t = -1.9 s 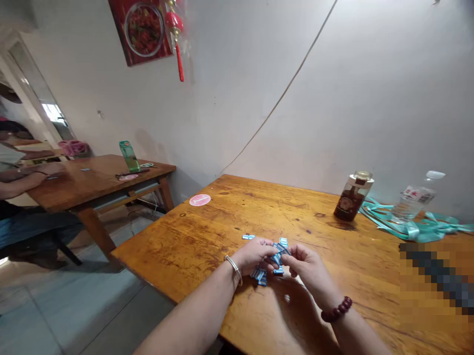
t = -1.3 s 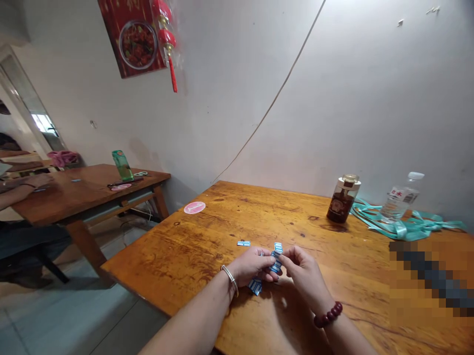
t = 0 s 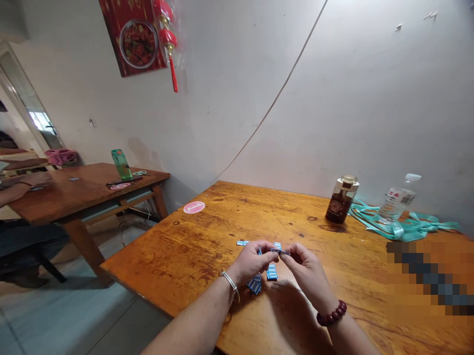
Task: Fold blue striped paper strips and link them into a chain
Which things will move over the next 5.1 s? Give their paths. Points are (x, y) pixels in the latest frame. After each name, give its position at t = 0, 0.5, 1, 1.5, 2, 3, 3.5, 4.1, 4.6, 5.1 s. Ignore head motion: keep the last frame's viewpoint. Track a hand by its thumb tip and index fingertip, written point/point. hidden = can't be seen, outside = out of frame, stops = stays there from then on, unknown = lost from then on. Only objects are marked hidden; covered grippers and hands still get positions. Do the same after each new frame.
small stack of folded blue striped papers: (277, 251) (274, 253) (271, 254) (269, 262) (268, 269) hidden hidden hidden hidden (269, 241)
left hand: (279, 254)/(279, 255) (277, 248)/(280, 256) (272, 244)/(279, 254) (277, 248)/(280, 250) (280, 278)/(278, 274) (281, 258)/(281, 250) (283, 262)/(287, 253) (285, 261)/(287, 254) (286, 262)/(287, 254) (274, 247)/(277, 245)

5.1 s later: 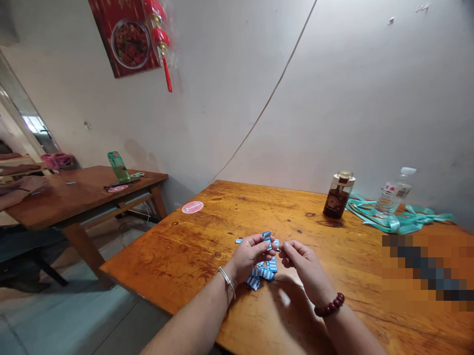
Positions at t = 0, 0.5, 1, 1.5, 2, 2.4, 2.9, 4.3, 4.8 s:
small stack of folded blue striped papers: (267, 238) (272, 252) (231, 224) (232, 224) (233, 224) (231, 224) (230, 225) (268, 260) (267, 259)
folded blue striped paper strip: hidden hidden hidden hidden hidden hidden (249, 257) (273, 250) (273, 253)
left hand: (271, 244)/(275, 241) (274, 252)/(278, 255) (235, 222)/(239, 221) (234, 223)/(237, 220) (235, 224)/(238, 221) (234, 224)/(236, 221) (234, 224)/(236, 221) (271, 246)/(278, 252) (271, 248)/(278, 251)
right hand: (285, 243)/(281, 252) (278, 249)/(272, 243) (265, 267)/(265, 272) (256, 280)/(256, 281) (261, 274)/(258, 275) (252, 273)/(249, 274) (252, 257)/(254, 251) (277, 251)/(277, 259) (280, 250)/(282, 258)

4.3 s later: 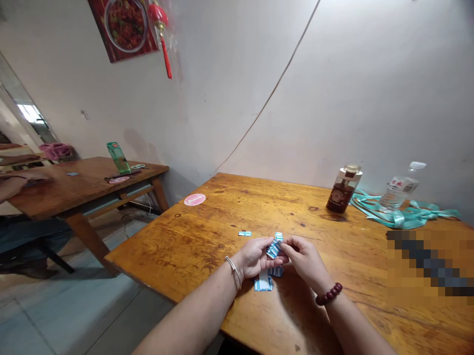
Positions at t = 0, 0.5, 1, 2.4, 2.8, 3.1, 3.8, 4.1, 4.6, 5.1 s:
small stack of folded blue striped papers: (272, 252) (271, 252) (249, 226) (245, 225) stops
folded blue striped paper strip: (277, 243) (278, 246) (270, 263) hidden hidden hidden hidden hidden hidden hidden
folded blue striped paper strip: hidden hidden (260, 245) hidden (265, 236) (259, 238) (260, 247) stops
left hand: (275, 239)/(283, 245) (276, 241)/(283, 244) (250, 222)/(254, 220) (247, 222)/(249, 219) (247, 221)/(248, 219) (247, 221)/(250, 219) (241, 218)/(247, 219) (241, 218)/(247, 218) (234, 215)/(248, 216) (233, 215)/(246, 217)
right hand: (282, 243)/(282, 251) (286, 243)/(287, 250) (272, 263)/(272, 265) (264, 241)/(264, 248) (270, 234)/(271, 239) (265, 235)/(265, 239) (270, 235)/(269, 229) (279, 250)/(277, 255) (257, 264)/(246, 261) (256, 267)/(248, 259)

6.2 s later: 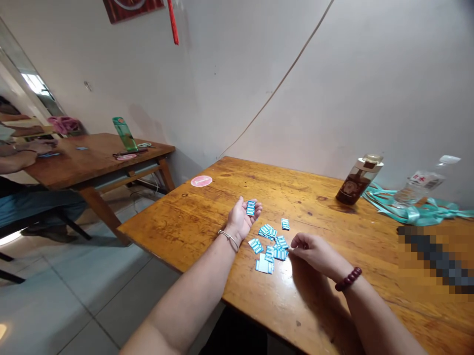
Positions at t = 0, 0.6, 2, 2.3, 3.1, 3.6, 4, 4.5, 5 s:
small stack of folded blue striped papers: (251, 207) (252, 208) (252, 210) (252, 210) (256, 212) (262, 218) (262, 219) (265, 222) (267, 226)
folded blue striped paper strip: (262, 265) (262, 265) (260, 263) (260, 266) (272, 246) (271, 250) (270, 253) (284, 236) (280, 228)
left hand: (243, 198)/(255, 200) (244, 198)/(256, 201) (244, 199)/(256, 202) (245, 199)/(256, 202) (254, 202)/(262, 206) (267, 213)/(270, 212) (269, 215)/(271, 214) (281, 234)/(279, 237) (279, 228)/(275, 228)
right hand: (292, 250)/(292, 253) (289, 249)/(292, 258) (269, 265)/(270, 272) (268, 268)/(271, 274) (277, 246)/(277, 254) (280, 253)/(277, 260) (280, 256)/(277, 263) (290, 237)/(290, 240) (285, 231)/(283, 230)

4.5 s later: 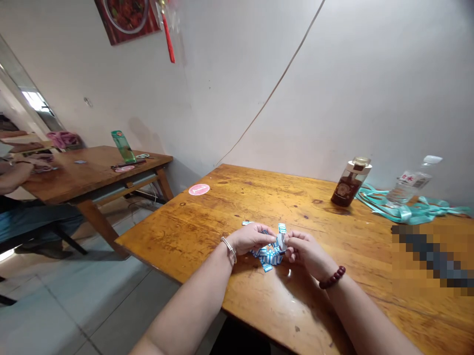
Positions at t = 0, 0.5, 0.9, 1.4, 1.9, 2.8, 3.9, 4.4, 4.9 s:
small stack of folded blue striped papers: (261, 228) (263, 231) (265, 234) (272, 244) (273, 245) (283, 243) (294, 230) (288, 229) (283, 227)
folded blue striped paper strip: (281, 241) (277, 233) (283, 231) (275, 239) (275, 239) (286, 242) (301, 231) (298, 229) (293, 231)
left hand: (276, 239)/(276, 242) (275, 232)/(272, 233) (268, 218)/(278, 228) (275, 225)/(287, 232) (277, 225)/(289, 234) (286, 234)/(288, 244) (302, 234)/(297, 236) (292, 231)/(289, 233) (286, 231)/(288, 227)
right hand: (285, 241)/(286, 245) (281, 236)/(279, 234) (290, 228)/(289, 234) (280, 236)/(282, 242) (281, 237)/(280, 238) (297, 240)/(293, 244) (304, 235)/(306, 241) (303, 229)/(302, 232) (297, 227)/(293, 228)

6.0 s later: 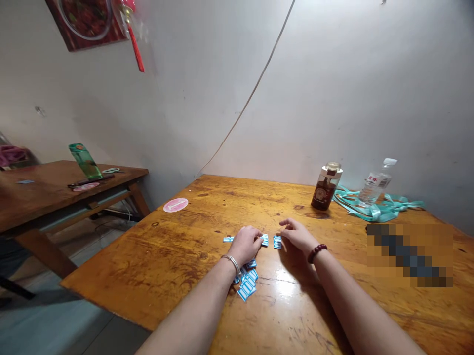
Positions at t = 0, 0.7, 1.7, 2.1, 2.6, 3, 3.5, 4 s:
folded blue striped paper strip: hidden hidden hidden hidden (251, 264) (249, 265) (259, 237) (258, 243)
left hand: (262, 238)/(262, 240) (262, 240)/(262, 241) (264, 241)/(264, 242) (259, 236)/(263, 237) (236, 220)/(240, 217) (240, 222)/(244, 219) (253, 233)/(266, 236) (254, 238)/(265, 239)
right hand: (284, 232)/(280, 227) (281, 236)/(278, 233) (286, 239)/(283, 240) (285, 238)/(282, 236) (260, 264)/(256, 261) (258, 258)/(253, 264) (267, 249)/(260, 244) (273, 242)/(266, 233)

